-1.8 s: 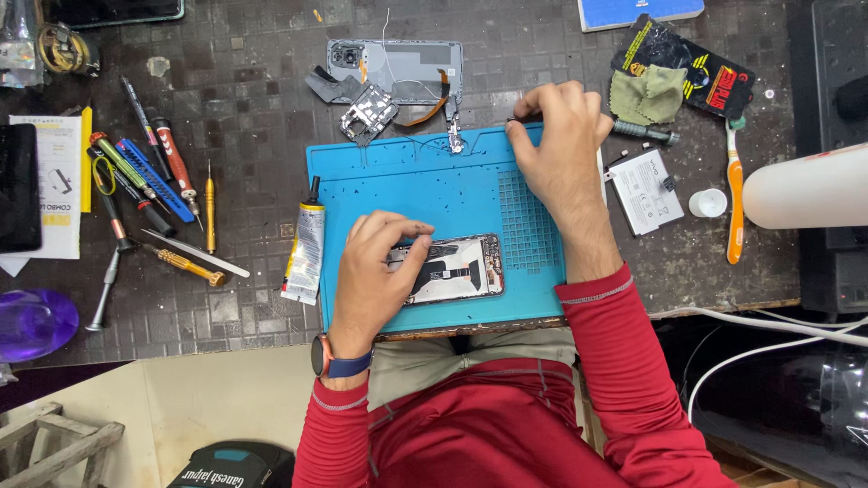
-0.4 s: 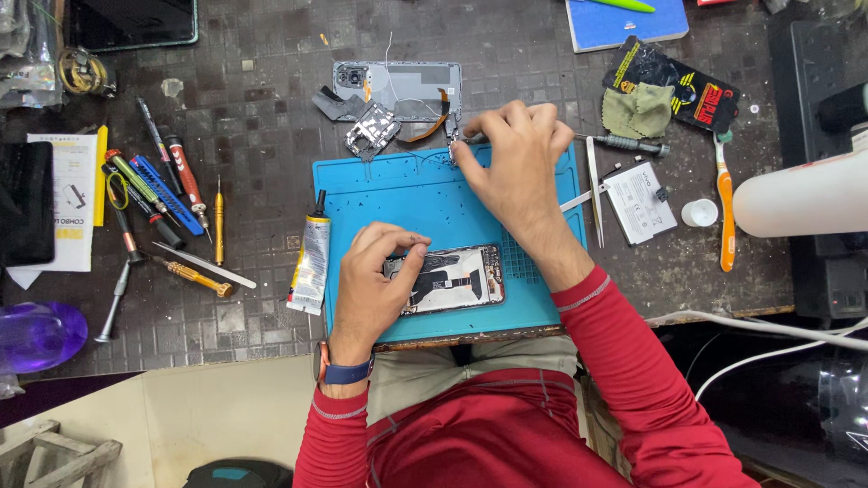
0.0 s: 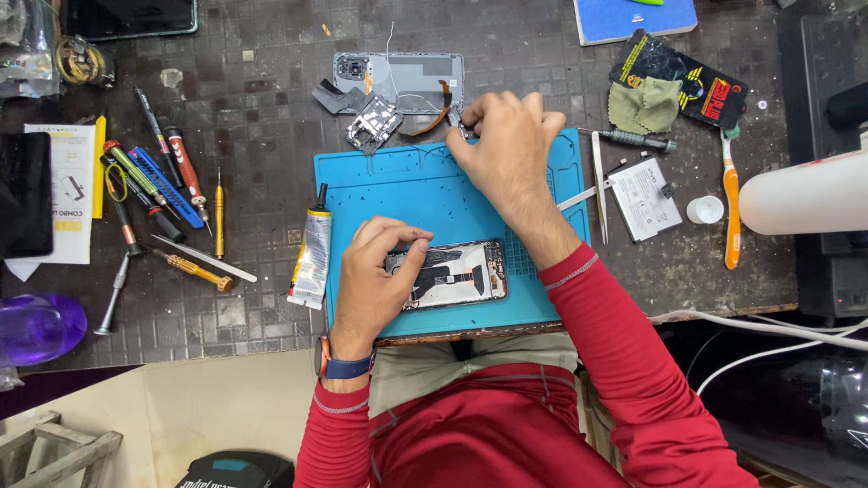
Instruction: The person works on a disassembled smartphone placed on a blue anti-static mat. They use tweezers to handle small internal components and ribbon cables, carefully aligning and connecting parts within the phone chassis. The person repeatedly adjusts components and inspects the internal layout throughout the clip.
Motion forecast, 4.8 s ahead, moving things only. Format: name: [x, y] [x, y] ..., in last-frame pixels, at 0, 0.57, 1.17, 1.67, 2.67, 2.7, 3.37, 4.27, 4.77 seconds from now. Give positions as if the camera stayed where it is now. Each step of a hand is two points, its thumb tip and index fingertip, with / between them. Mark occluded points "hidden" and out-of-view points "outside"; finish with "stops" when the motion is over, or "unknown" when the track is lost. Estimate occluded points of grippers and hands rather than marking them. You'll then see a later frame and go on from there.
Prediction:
small circuit board with white wire: [457, 122] [496, 106] [612, 117] [590, 112] stops
thin black antenna cable: [426, 149] [426, 149] [426, 149] [426, 149] hidden hidden hidden [552, 231] [518, 239]
left hand: [423, 244]/[425, 238] [425, 243]/[426, 238] [425, 241]/[426, 237] [426, 242]/[427, 236] [425, 242]/[427, 235] [425, 242]/[426, 236] [425, 242]/[428, 235] [428, 254]/[404, 204] [499, 254]/[510, 232]
right hand: [454, 130]/[473, 125] [493, 108]/[499, 93] [622, 114]/[626, 96] [582, 111]/[610, 93] [413, 134]/[422, 130] [412, 136]/[421, 132] [406, 118]/[415, 115] [557, 237]/[571, 234] [517, 250]/[528, 246]

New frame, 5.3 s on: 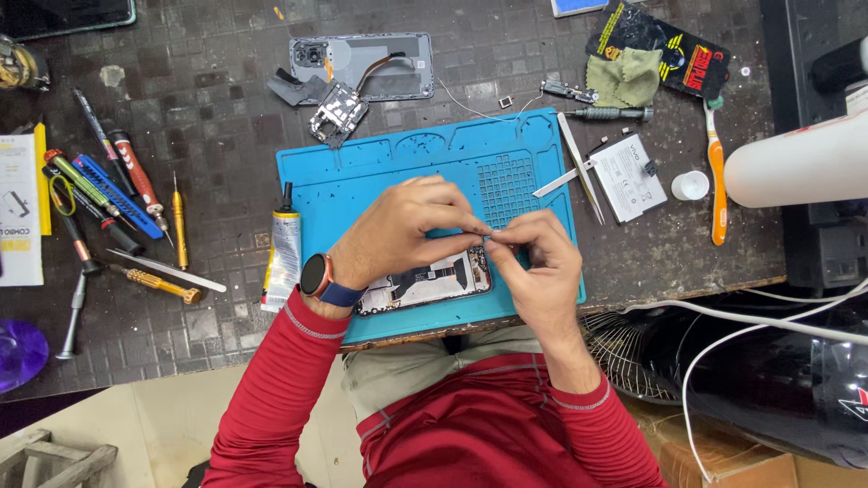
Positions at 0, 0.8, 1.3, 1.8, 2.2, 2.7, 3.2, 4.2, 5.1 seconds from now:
thin black antenna cable: [488, 235] [471, 227] [470, 226] [469, 230] [471, 231] [471, 236] [464, 235] [468, 234] [474, 229]
left hand: [473, 246]/[481, 231] [465, 230]/[466, 222] [467, 230]/[466, 222] [468, 234]/[465, 226] [465, 238]/[464, 229] [464, 241]/[462, 234] [455, 239]/[457, 232] [458, 237]/[460, 228] [464, 238]/[468, 230]
right hand: [491, 244]/[499, 237] [526, 240]/[536, 227] [531, 237]/[537, 228] [531, 237]/[537, 230] [533, 237]/[541, 230] [534, 238]/[541, 232] [536, 239]/[542, 234] [534, 237]/[541, 232] [501, 240]/[504, 235]

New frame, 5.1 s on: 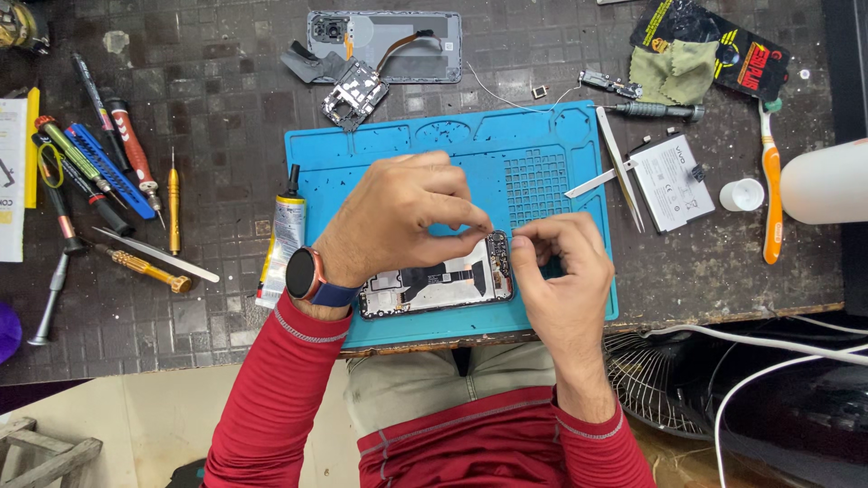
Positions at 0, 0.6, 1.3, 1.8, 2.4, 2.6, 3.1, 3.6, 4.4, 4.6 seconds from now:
thin black antenna cable: [490, 230] [511, 233] [504, 227] [495, 236] stops
left hand: [477, 238]/[482, 229] [502, 250]/[502, 229] [499, 236]/[494, 223] [489, 242]/[482, 235] stops
right hand: [519, 240]/[523, 234] [529, 240]/[536, 237] [524, 244]/[530, 239] [539, 244]/[542, 238] [538, 243]/[540, 239] [538, 243]/[540, 238] [539, 243]/[542, 238] [540, 242]/[542, 238] [538, 241]/[542, 237] [531, 245]/[533, 239]

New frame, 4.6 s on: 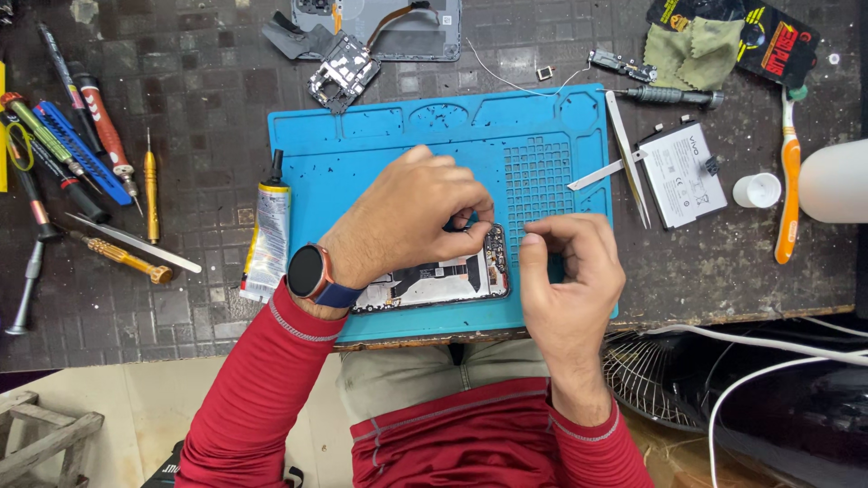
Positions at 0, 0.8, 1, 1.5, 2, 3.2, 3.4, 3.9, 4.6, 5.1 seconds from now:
right hand: [532, 237]/[534, 230] [504, 269]/[500, 243] [503, 269]/[498, 241] [508, 260]/[501, 238] [517, 256]/[513, 243] [508, 264]/[499, 238] [505, 260]/[498, 235] [515, 255]/[506, 239] stops

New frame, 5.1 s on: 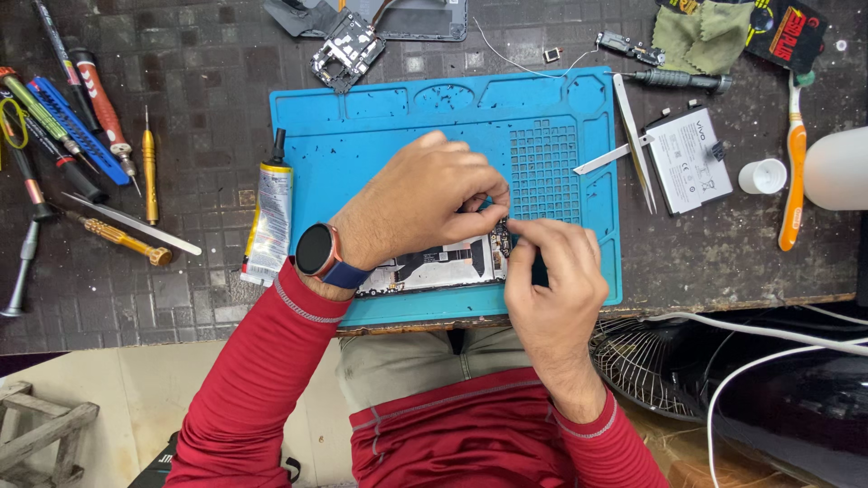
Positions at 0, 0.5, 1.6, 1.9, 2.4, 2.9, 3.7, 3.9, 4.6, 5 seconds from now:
silver metal tweezers: [635, 142] [635, 142] [635, 142] [638, 142] [653, 168] [601, 202] [593, 183] stops
left hand: [499, 216]/[490, 209] [501, 216]/[490, 209] [503, 214]/[492, 204] [501, 205]/[489, 197] stops
right hand: [525, 239]/[517, 225] [518, 243]/[509, 226] [550, 238]/[547, 221] [633, 187]/[652, 161] [615, 203]/[614, 188] [556, 200]/[563, 194] [562, 183]/[561, 181] [557, 183]/[557, 181] stops

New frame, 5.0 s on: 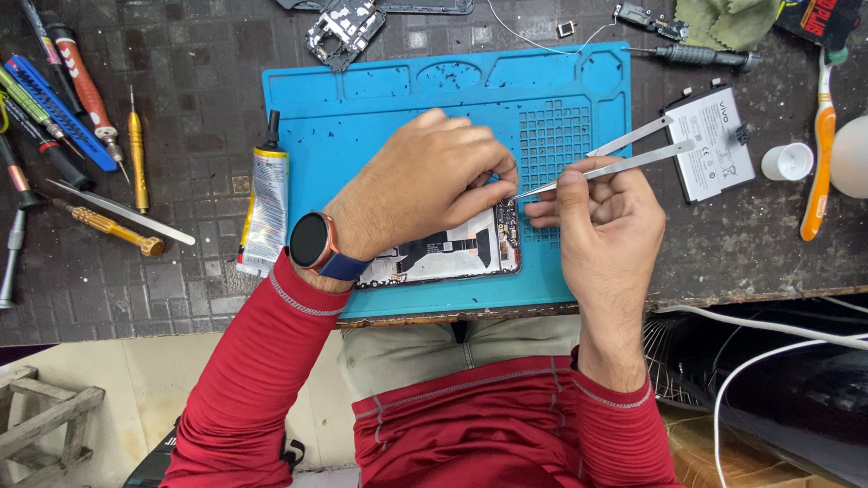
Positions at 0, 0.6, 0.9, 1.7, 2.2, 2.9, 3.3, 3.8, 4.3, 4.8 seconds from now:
thin black antenna cable: [514, 188] [514, 188] [497, 195] [443, 184] [491, 119] [522, 178] [522, 153] [536, 114] stops
silver metal tweezers: [606, 169] [605, 168] [600, 171] [598, 170] [601, 170] [591, 178] [619, 177] [620, 176] [619, 189] [617, 193]
left hand: [513, 195]/[499, 181] [510, 195]/[500, 179] [512, 173]/[511, 140] [426, 194]/[423, 173] [509, 138]/[487, 34] [541, 170]/[531, 189] [530, 164]/[518, 175] [520, 156]/[526, 163] [522, 154]/[527, 154] [523, 156]/[526, 154]
right hand: [568, 171]/[566, 170] [565, 170]/[563, 169] [567, 172]/[561, 172] [566, 168]/[558, 172] [572, 168]/[563, 170] [562, 179]/[557, 178] [587, 175]/[584, 167] [589, 171]/[587, 164] [588, 184]/[585, 178] [597, 180]/[592, 183]

